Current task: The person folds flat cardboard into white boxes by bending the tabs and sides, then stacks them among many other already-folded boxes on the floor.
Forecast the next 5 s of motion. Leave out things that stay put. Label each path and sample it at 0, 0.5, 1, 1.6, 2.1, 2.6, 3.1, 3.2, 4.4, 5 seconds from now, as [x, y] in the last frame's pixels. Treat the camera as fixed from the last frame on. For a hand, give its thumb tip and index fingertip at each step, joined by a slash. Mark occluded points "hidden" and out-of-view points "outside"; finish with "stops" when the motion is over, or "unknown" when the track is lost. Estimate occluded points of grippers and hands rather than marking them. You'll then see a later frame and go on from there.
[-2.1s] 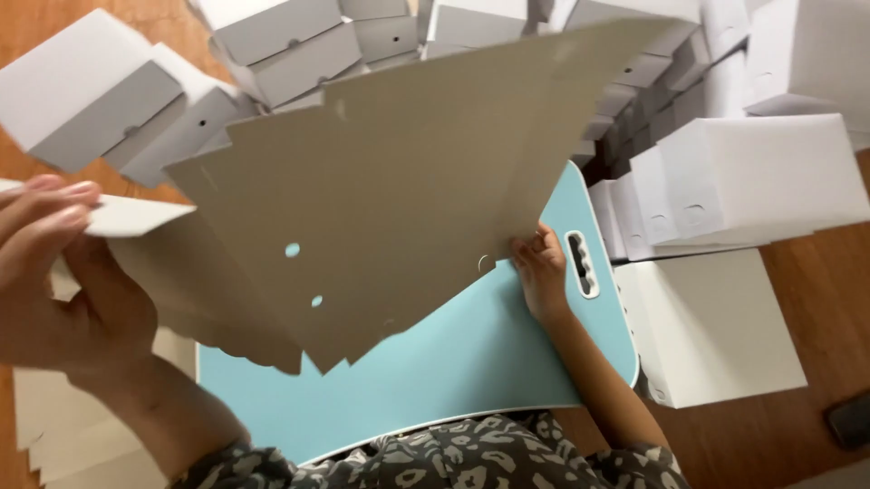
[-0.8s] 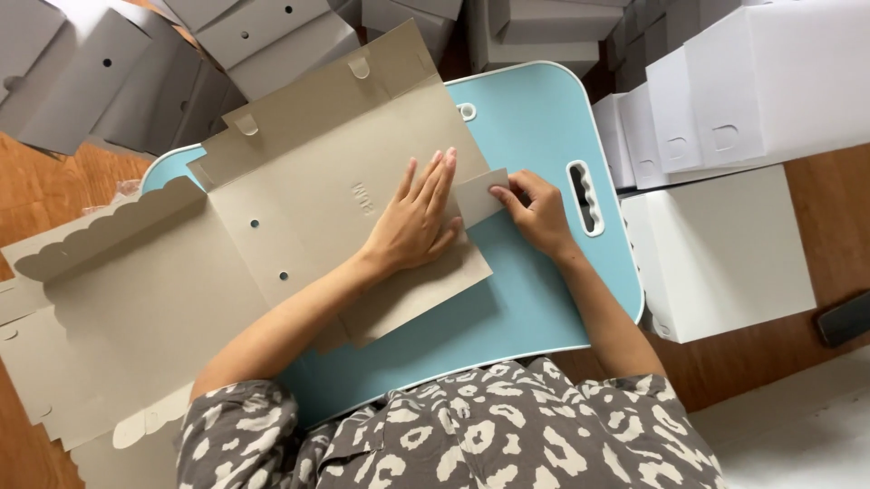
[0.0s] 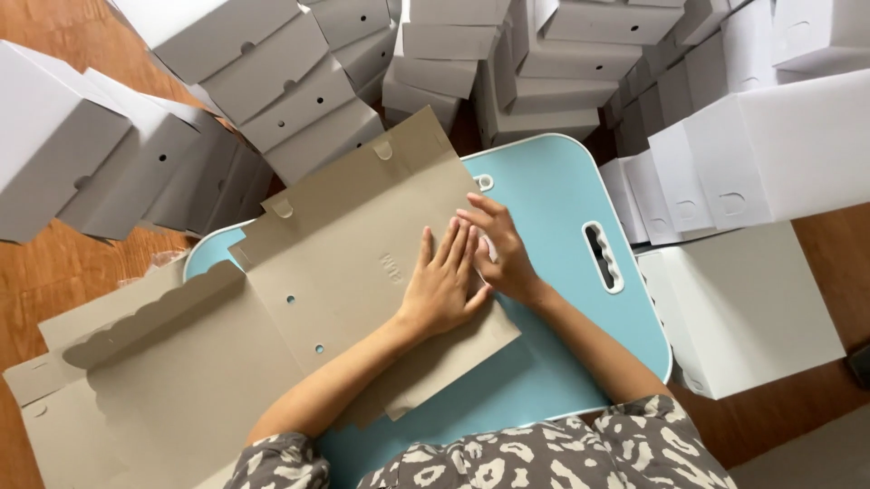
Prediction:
flat cardboard box blank with scalloped edges: [315, 318] [317, 321] [316, 320] [316, 320] [314, 324] [316, 331] [339, 329] [340, 333] [351, 333] [350, 342]
left hand: [491, 293]/[478, 236] [488, 293]/[462, 224] [493, 293]/[461, 224] [489, 294]/[462, 223] [499, 295]/[463, 230] [503, 300]/[513, 266] [562, 333]/[571, 303] [566, 334]/[578, 301] [559, 297]/[509, 198] [550, 319]/[509, 223]
right hand: [480, 239]/[461, 215] [471, 234]/[487, 263] [504, 217]/[522, 248] [455, 256]/[471, 260] [499, 294]/[459, 239] [492, 270]/[460, 197] [485, 183]/[500, 122] [484, 188]/[497, 122] [493, 216]/[483, 195] [514, 230]/[511, 212]

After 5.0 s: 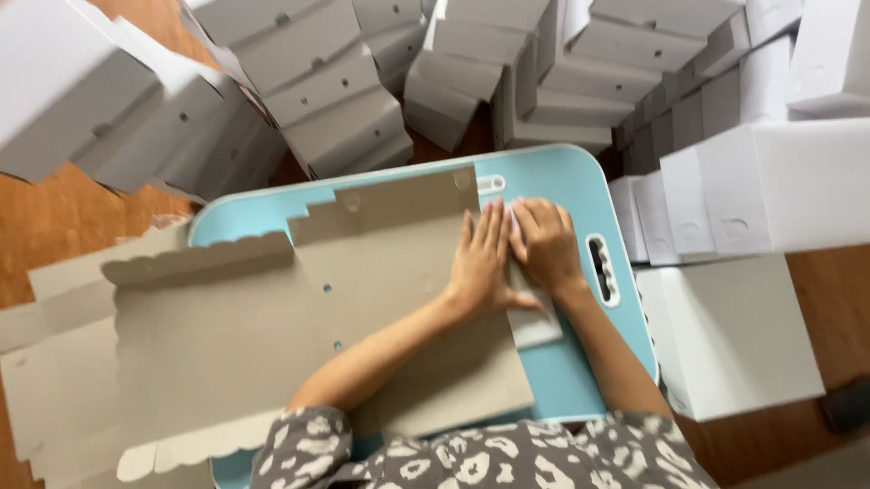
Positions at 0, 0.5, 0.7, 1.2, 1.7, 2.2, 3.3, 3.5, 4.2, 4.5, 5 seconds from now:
left hand: [539, 313]/[510, 216] [540, 330]/[511, 235] [540, 328]/[511, 234] [546, 327]/[526, 254] [541, 315]/[534, 241] [536, 319]/[553, 273] [540, 327]/[559, 284] [533, 336]/[551, 295] [541, 316]/[525, 298] [539, 309]/[531, 296] [541, 315]/[540, 303]
right hand: [513, 225]/[513, 207] [515, 241]/[508, 223] [513, 231]/[508, 221] [399, 193]/[410, 189] [392, 254]/[374, 242] [388, 262]/[354, 249] [405, 253]/[386, 239] [423, 253]/[406, 237] [476, 243]/[463, 226] [492, 241]/[479, 223] [390, 259]/[373, 221]

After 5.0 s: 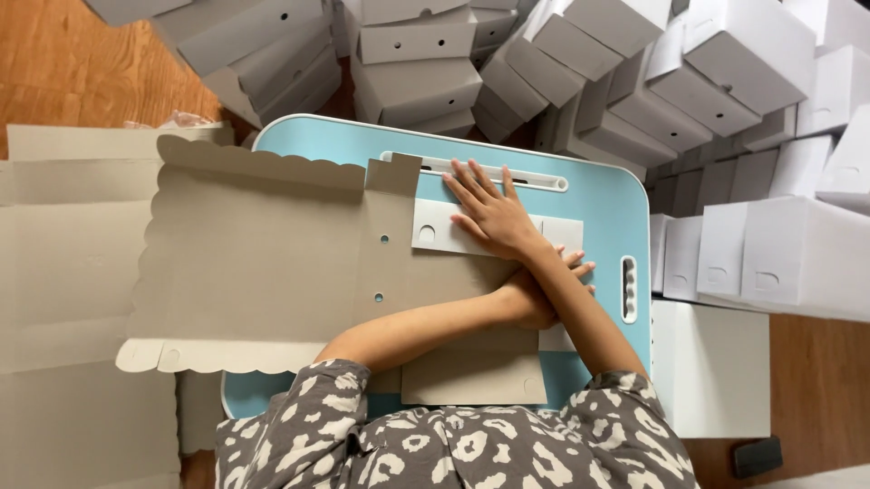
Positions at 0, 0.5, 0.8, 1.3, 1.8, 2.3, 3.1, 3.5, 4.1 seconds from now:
flat cardboard box blank with scalloped edges: [389, 269] [389, 271] [392, 275] [391, 267] [387, 240] [401, 221] [413, 242] [412, 238] [408, 214]
left hand: [588, 308]/[585, 297] [570, 319]/[595, 292] [571, 322]/[599, 291] [555, 320]/[601, 288] [564, 290]/[593, 268] [589, 270]/[611, 255] [578, 230]/[610, 216] [645, 214]/[632, 209] [509, 298]/[531, 209]
right hand: [449, 218]/[442, 177] [401, 225]/[382, 183] [399, 274]/[376, 206] [381, 230]/[369, 201] [384, 188]/[369, 152] [411, 162]/[421, 118] [533, 351]/[529, 355] [524, 297]/[513, 281] [490, 281]/[498, 227]

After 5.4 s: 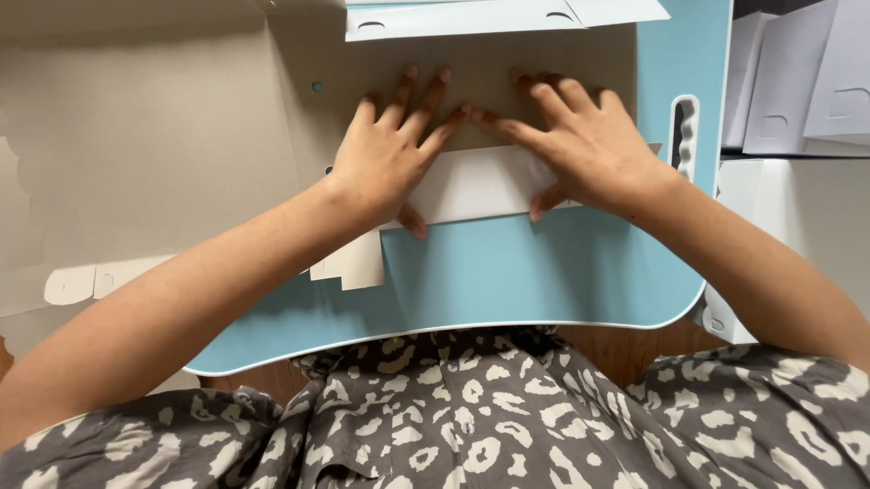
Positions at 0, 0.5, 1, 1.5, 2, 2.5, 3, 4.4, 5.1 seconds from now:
flat cardboard box blank with scalloped edges: [333, 129] [345, 137] [367, 121] [376, 116] [375, 134] [377, 115] [465, 56] [483, 61] [492, 74]
left hand: [424, 238]/[466, 105] [397, 253]/[467, 120] [353, 252]/[369, 196] [366, 207]/[377, 136] [340, 185]/[368, 134] [355, 231]/[355, 143] [293, 160]/[312, 146] [371, 144]/[378, 75] [297, 137]/[305, 78]
right hand: [536, 220]/[477, 110] [556, 222]/[479, 114] [573, 210]/[446, 183] [389, 268]/[351, 241] [384, 285]/[347, 228] [382, 262]/[348, 205] [431, 200]/[429, 145] [429, 195]/[377, 170] [415, 211]/[379, 170]

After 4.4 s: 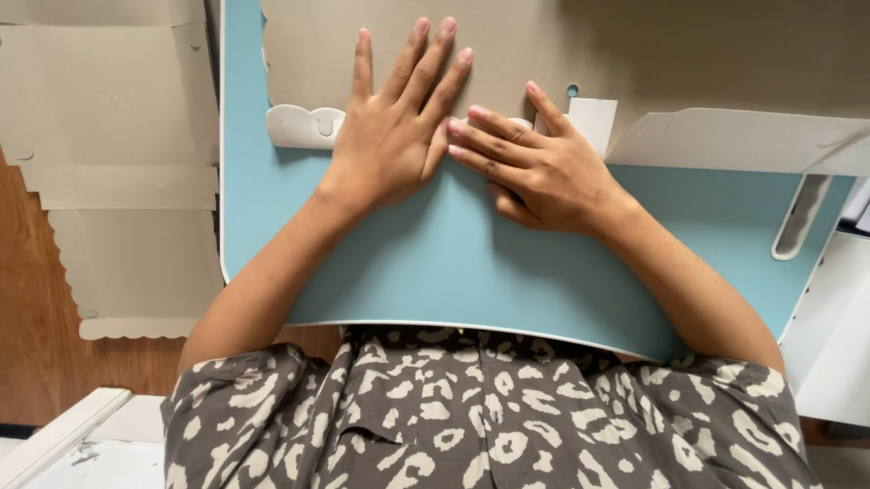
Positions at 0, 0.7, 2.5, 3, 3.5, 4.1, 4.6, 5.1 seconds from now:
flat cardboard box blank with scalloped edges: [582, 49] [590, 63] [571, 106] [581, 99] [576, 97] [610, 99] [605, 108] [603, 102]
left hand: [448, 119]/[470, 50] [379, 102]/[397, 44] unknown
right hand: [495, 180]/[449, 147] [479, 194]/[452, 147] [500, 213]/[519, 219] [500, 205]/[510, 208] [493, 199]/[480, 132] [421, 98]/[444, 26] [427, 80]/[441, 20] [452, 71]/[472, 40]

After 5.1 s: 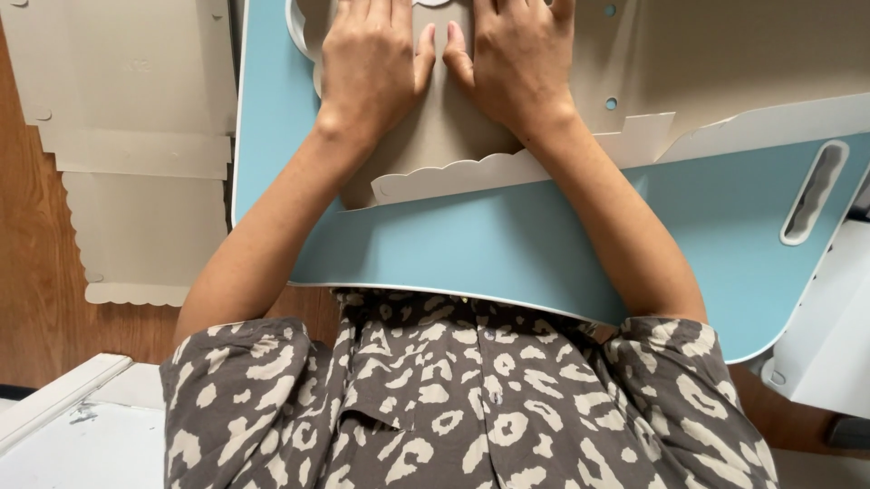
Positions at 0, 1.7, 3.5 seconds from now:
flat cardboard box blank with scalloped edges: [618, 57] [421, 34] [370, 67]
left hand: [432, 29]/outside [388, 66]/[380, 24] [506, 209]/[534, 221]
right hand: [454, 26]/outside [760, 86]/[761, 34] outside

